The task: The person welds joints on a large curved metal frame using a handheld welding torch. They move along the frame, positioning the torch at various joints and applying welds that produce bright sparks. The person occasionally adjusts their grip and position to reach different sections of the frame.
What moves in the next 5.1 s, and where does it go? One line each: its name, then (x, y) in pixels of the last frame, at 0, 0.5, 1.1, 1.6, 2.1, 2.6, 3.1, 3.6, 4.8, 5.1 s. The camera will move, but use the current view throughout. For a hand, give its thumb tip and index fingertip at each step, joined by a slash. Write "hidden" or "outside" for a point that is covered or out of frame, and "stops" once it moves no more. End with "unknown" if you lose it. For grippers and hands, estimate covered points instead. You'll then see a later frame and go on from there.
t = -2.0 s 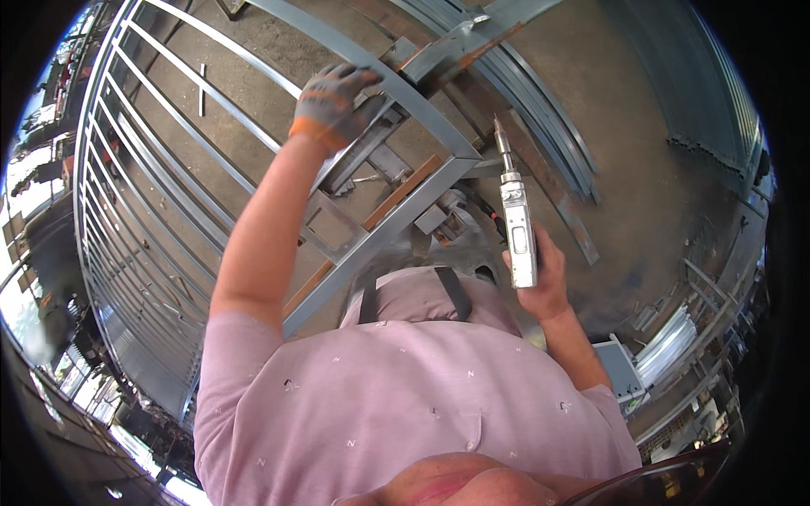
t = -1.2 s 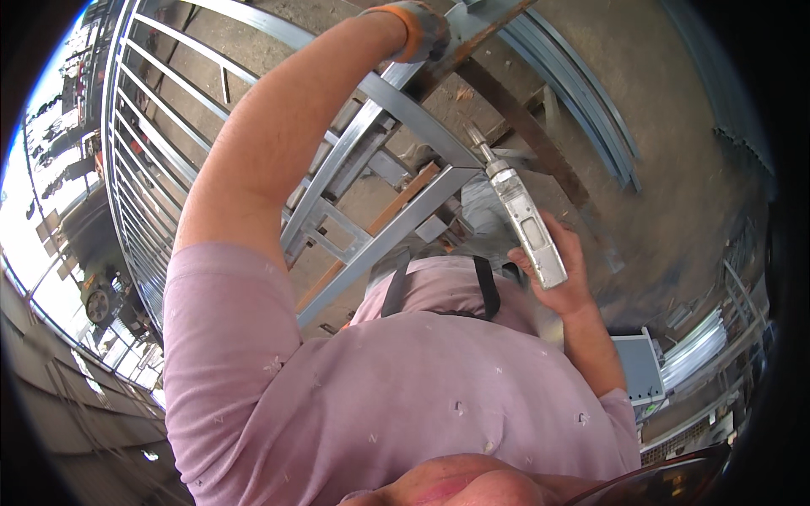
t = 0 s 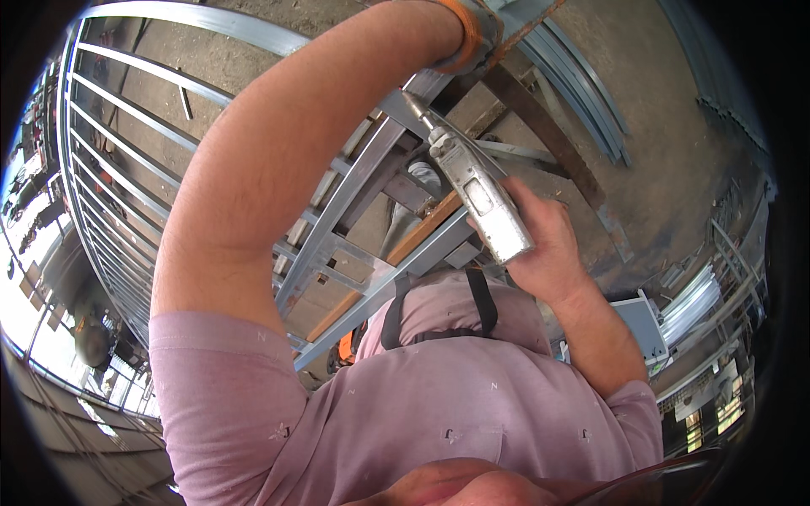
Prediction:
silver handheld welding torch with red and black hose: (477, 195) (475, 195) (474, 195) (476, 198) (482, 200) (487, 203) (490, 207) (494, 211) (495, 167) (591, 193)
left hand: (449, 62)/(454, 55) (449, 63)/(452, 60) (459, 61)/(459, 59) (471, 60)/(468, 55) (476, 58)/(471, 54) (482, 63)/(474, 54) (483, 65)/(472, 53) (481, 68)/(466, 57) (357, 336)/(345, 326) (417, 343)/(400, 332)
right hand: (479, 224)/(489, 194) (484, 224)/(494, 195) (475, 227)/(495, 199) (479, 229)/(498, 201) (492, 231)/(503, 206) (497, 233)/(508, 208) (499, 236)/(509, 212) (504, 238)/(512, 215) (513, 203)/(518, 175) (572, 247)/(579, 203)

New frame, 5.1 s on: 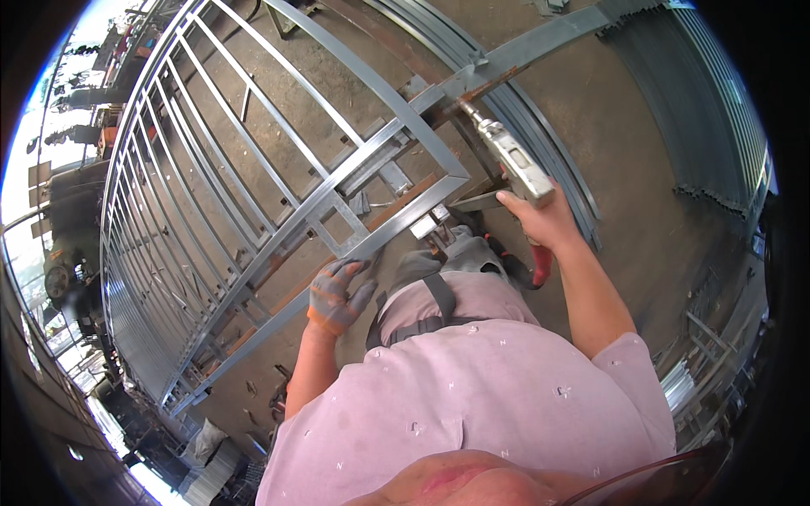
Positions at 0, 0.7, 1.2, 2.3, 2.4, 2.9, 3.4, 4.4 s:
silver handheld welding torch with red and black hose: (513, 159) (601, 190) (495, 171) (494, 131) (494, 128) stops
left hand: (373, 285)/(362, 264) (439, 310)/(435, 291) (410, 348)/(400, 315) (488, 277)/(484, 226) (494, 268)/(488, 216) (487, 258)/(481, 203) (491, 241)/(486, 186) (490, 244)/(482, 189)
right hand: (502, 196)/(508, 173) (563, 202)/(565, 191) (478, 166)/(472, 176) (466, 148)/(463, 159) stops

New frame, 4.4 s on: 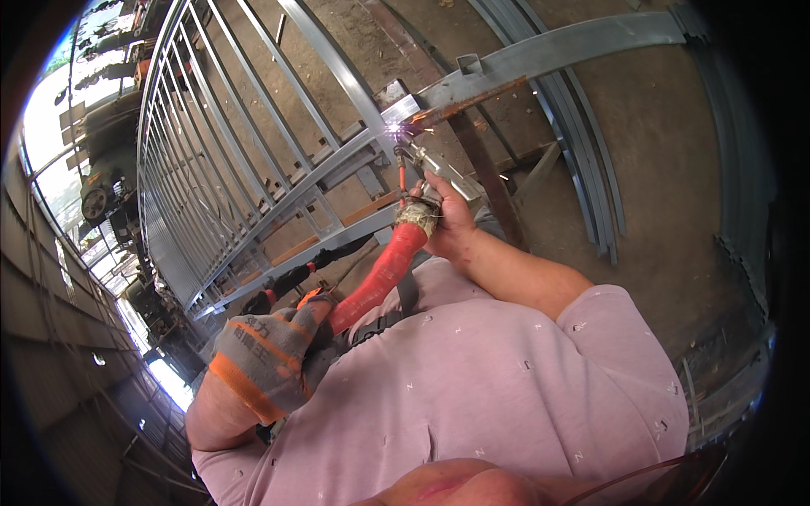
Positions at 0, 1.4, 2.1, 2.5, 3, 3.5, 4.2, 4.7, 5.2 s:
silver handheld welding torch with red and black hose: (440, 173) (434, 185) (402, 180) (402, 301) (487, 320) (514, 310) (469, 342) (463, 324) (495, 364)
left hand: (325, 348)/(329, 310) (310, 361)/(313, 323) (342, 330)/(337, 313) (373, 292)/(372, 270) (368, 303)/(366, 285) (360, 271)/(357, 249) (355, 164)/(352, 146) (333, 220)/(323, 204) (365, 261)/(363, 248)
right hand: (430, 169)/(421, 186) (421, 175)/(413, 194) (371, 204)/(364, 210) (387, 318)/(391, 288) (463, 326)/(469, 313) (493, 316)/(498, 306) (445, 335)/(453, 328) (442, 316)/(451, 308) (466, 346)/(479, 329)

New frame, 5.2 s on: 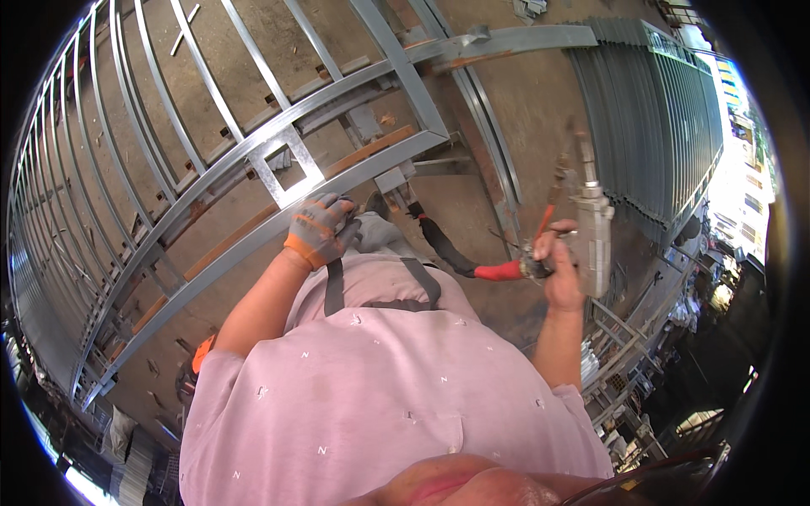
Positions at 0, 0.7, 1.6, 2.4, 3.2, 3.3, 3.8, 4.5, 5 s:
silver handheld welding torch with red and black hose: (591, 237) (713, 159) (454, 118) (427, 104) (428, 107) (426, 106) (427, 104) stops
left hand: (353, 225)/(351, 207) (285, 251)/(268, 225) (283, 242)/(283, 227) (289, 246)/(288, 229) stops
right hand: (554, 241)/(554, 225) (683, 171)/(678, 165) (467, 141)/(471, 136) (454, 126)/(460, 128) (457, 123)/(464, 123) stops

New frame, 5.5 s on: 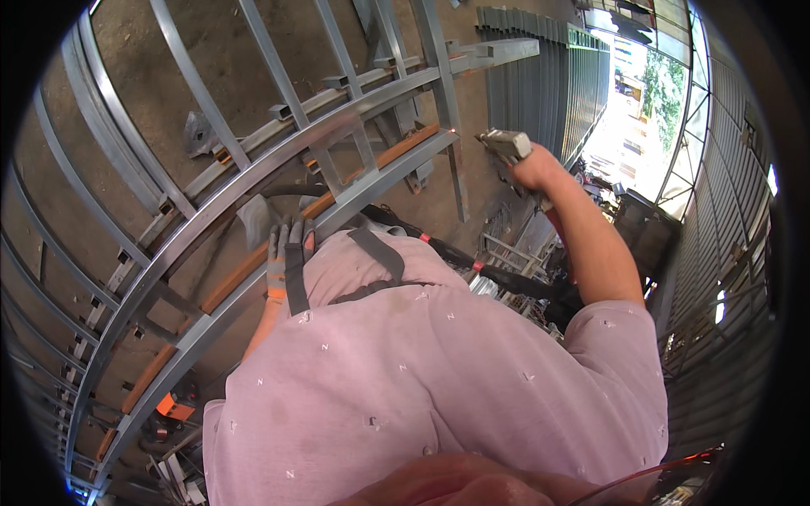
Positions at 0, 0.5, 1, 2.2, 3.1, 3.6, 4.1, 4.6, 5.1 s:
silver handheld welding torch with red and black hose: (509, 147) (475, 231) (476, 236) (659, 234) (589, 113) (503, 32) (467, 33) (447, 35) (438, 33)
left hand: (306, 240)/(308, 222) (286, 243)/(286, 221) (346, 155)/(342, 118) (316, 251)/(307, 236) (336, 160)/(332, 136) (351, 36)/(367, 11) (353, 34)/(369, 9) (320, 34)/(368, 10) (314, 35)/(368, 9)
right hand: (511, 168)/(509, 155) (457, 244)/(462, 234) (466, 240)/(470, 233) (661, 226)/(651, 216) unknown

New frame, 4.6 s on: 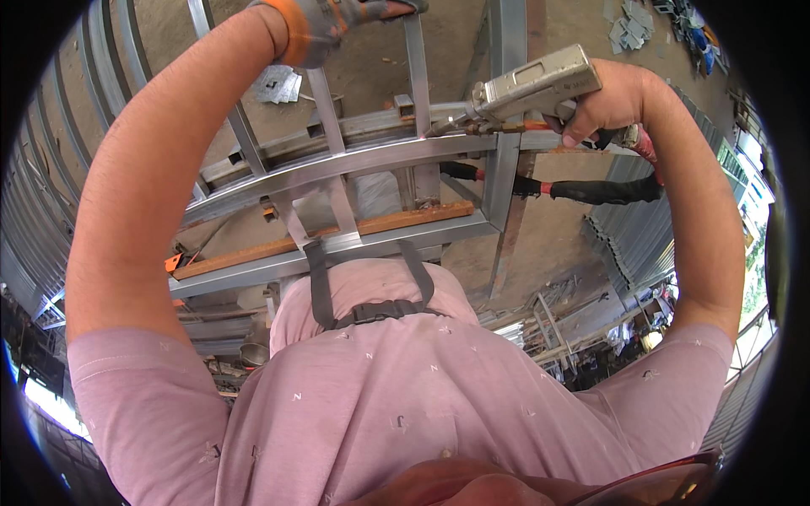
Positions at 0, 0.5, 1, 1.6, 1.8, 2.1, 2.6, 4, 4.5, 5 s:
silver handheld welding torch with red and black hose: (537, 87) (524, 78) (520, 76) (526, 78) (528, 79) (531, 79) (535, 81) (529, 82) (531, 84) (546, 71)
right hand: (570, 143)/(556, 122) (572, 138)/(550, 106) (570, 131)/(542, 96) (576, 132)/(541, 94) (576, 135)/(543, 96) (577, 135)/(545, 96) (583, 136)/(551, 101) (574, 137)/(539, 96) (578, 138)/(546, 98) (582, 130)/(546, 86)

